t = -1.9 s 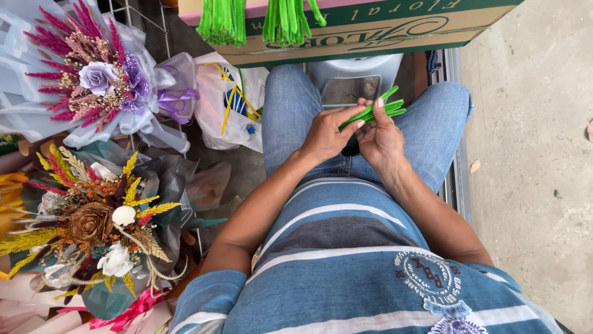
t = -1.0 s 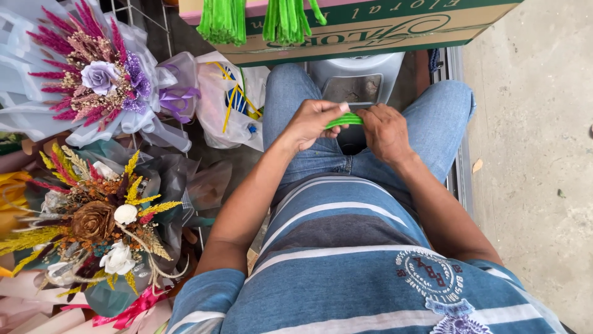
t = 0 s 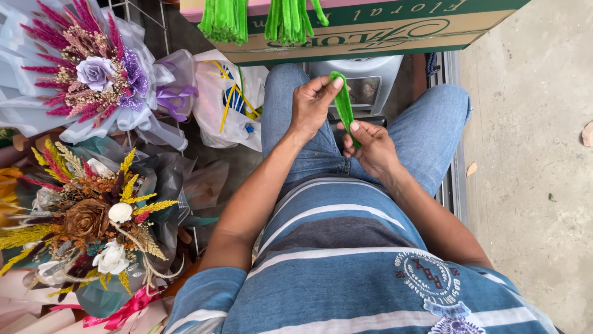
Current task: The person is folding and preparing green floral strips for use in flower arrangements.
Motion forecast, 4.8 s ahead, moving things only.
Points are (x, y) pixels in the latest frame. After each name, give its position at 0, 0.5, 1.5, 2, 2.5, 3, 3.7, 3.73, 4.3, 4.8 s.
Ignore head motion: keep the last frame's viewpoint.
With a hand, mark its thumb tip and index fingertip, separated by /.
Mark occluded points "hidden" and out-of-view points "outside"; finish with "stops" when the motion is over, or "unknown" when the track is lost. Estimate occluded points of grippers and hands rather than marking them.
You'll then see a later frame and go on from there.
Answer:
bunch of green pipe cleaners: (345, 108) (347, 123) (349, 112) (339, 117) (351, 115) (352, 116) (347, 109) (347, 109) (342, 104) (334, 104)
left hand: (343, 81)/(344, 79) (354, 96)/(353, 100) (350, 84)/(351, 88) (327, 66)/(338, 64) (353, 99)/(351, 94) (352, 104)/(351, 97) (347, 95)/(345, 88) (348, 95)/(345, 88) (348, 90)/(351, 100) (325, 77)/(333, 85)
right hand: (352, 124)/(342, 124) (356, 102)/(351, 104) (345, 110)/(343, 110) (345, 124)/(341, 126) (354, 110)/(349, 111) (355, 110)/(350, 112) (346, 117)/(339, 124) (347, 117)/(340, 124) (349, 120)/(341, 135) (346, 123)/(338, 135)

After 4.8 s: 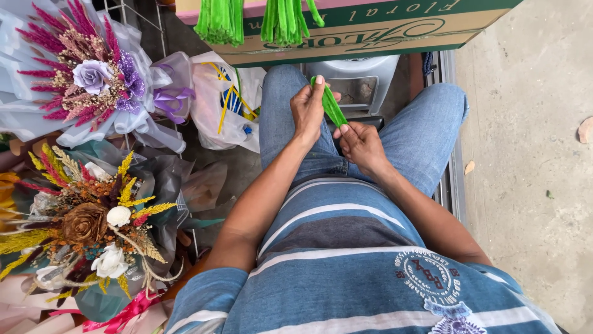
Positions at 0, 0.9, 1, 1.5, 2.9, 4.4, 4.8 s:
bunch of green pipe cleaners: (331, 105) (334, 103) (334, 106) (348, 123) (351, 119) (349, 116) (355, 111)
left hand: (321, 78)/(329, 85) (304, 79)/(322, 79) (298, 89)/(318, 87) (344, 133)/(349, 124) (343, 129)/(338, 139) (336, 124)/(337, 126) (347, 119)/(350, 116)
right hand: (343, 123)/(335, 136) (350, 128)/(349, 136) (354, 122)/(357, 125) (357, 124)/(354, 123) (356, 120)/(357, 118) (347, 128)/(346, 128) (355, 114)/(354, 116)

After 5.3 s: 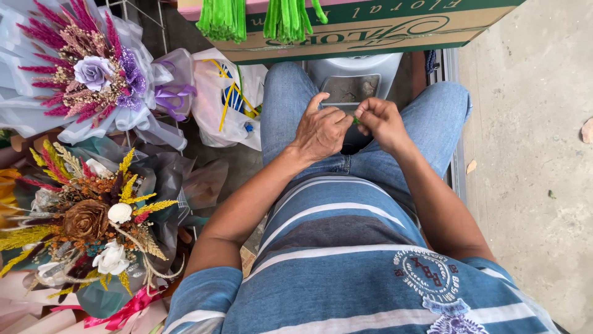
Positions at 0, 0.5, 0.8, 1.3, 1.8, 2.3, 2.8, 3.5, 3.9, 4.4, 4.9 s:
bunch of green pipe cleaners: (356, 120) (351, 119) (353, 123) (352, 120) (359, 88) (351, 93) (360, 99) (377, 117) (375, 98) (348, 114) (354, 88)
left hand: (346, 121)/(348, 122) (345, 120)/(342, 126) (344, 122)/(335, 132) (346, 124)/(339, 133) (363, 120)/(364, 111) (362, 108)/(366, 126) (364, 105)/(369, 123) (365, 143)/(364, 149) (364, 131)/(368, 131) (348, 83)/(356, 95) (339, 72)/(342, 71)
right hand: (357, 112)/(359, 116) (350, 121)/(352, 121) (351, 130)/(355, 126) (351, 124)/(354, 127) (372, 114)/(371, 113) (359, 133)/(353, 129) (349, 132)/(350, 135) (395, 89)/(396, 114) (361, 116)/(354, 115) (343, 145)/(337, 140) (357, 119)/(348, 120)

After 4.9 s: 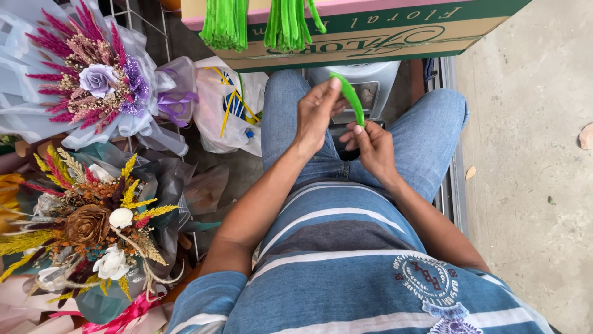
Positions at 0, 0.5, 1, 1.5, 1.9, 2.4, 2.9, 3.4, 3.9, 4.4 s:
bunch of green pipe cleaners: (352, 96) (352, 98) (358, 93) (359, 93) (359, 90) (361, 84) (366, 97) (364, 107) (405, 39) outside
left hand: (338, 80)/(340, 80) (363, 96)/(361, 95) (364, 96)/(362, 94) (369, 115)/(369, 124) (359, 111)/(355, 120) (371, 110)/(369, 110) (378, 113)/(378, 121) (371, 73)/(369, 86) (334, 98)/(345, 110) (332, 121)/(340, 119)
right hand: (355, 126)/(347, 127) (358, 128)/(349, 138) (364, 129)/(354, 137) (361, 132)/(351, 140) (347, 147)/(362, 126) (361, 124)/(357, 136) (362, 129)/(356, 131) (357, 138)/(351, 137) (404, 82)/(401, 78) outside

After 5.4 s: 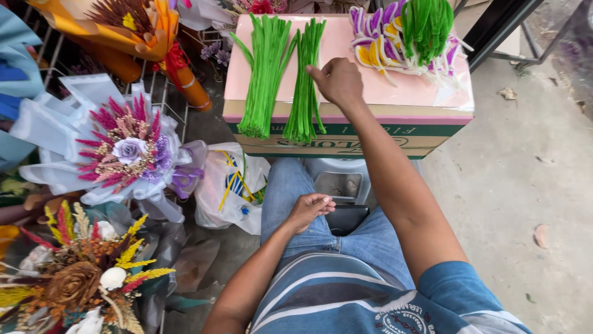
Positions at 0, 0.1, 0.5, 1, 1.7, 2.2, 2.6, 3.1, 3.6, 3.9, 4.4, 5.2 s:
bunch of green pipe cleaners: hidden hidden (317, 75) (332, 68) (331, 171) (335, 161) (336, 158) (375, 173) (374, 178) (354, 190) (355, 194) (360, 190)
left hand: (328, 199)/(333, 199) (328, 199)/(333, 199) (327, 198)/(332, 198) (328, 199)/(333, 199) (336, 203)/(336, 206) (342, 180)/(341, 183) (342, 180)/(342, 183) (340, 203)/(341, 204) (340, 206)/(343, 206) (340, 208)/(342, 210) (342, 215)/(344, 218) (352, 199)/(355, 193)
right hand: (306, 66)/(327, 87) (297, 74)/(315, 85) (310, 68)/(318, 69) (330, 53)/(323, 56) (331, 172)/(323, 173) (334, 230)/(345, 187) (332, 225)/(346, 186) (361, 178)/(357, 177) (374, 181)/(374, 170) (409, 168)/(415, 158) (362, 183)/(357, 183) (359, 185)/(355, 186)

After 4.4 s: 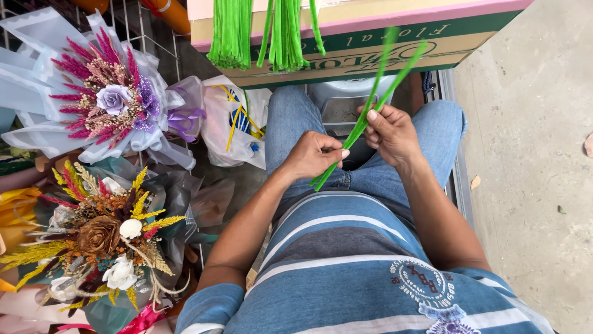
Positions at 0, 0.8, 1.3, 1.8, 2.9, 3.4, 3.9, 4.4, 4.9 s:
bunch of green pipe cleaners: (359, 127) (366, 121) (354, 133) (353, 118) (353, 138) (353, 144) (344, 127) (344, 137) (344, 149)
left hand: (345, 153)/(346, 157) (355, 134)/(360, 127) (344, 136)/(345, 139) (342, 124)/(347, 121) (347, 127)/(347, 127) (345, 137)/(346, 135) (345, 131)/(343, 128) (352, 154)/(337, 160) (334, 140)/(321, 148)
right hand: (369, 112)/(363, 113) (366, 114)/(361, 115) (358, 130)/(358, 114) (364, 117)/(355, 121) (350, 118)/(340, 116) (350, 135)/(340, 138) (344, 137)/(343, 124) (346, 161)/(359, 171) (353, 157)/(356, 170)

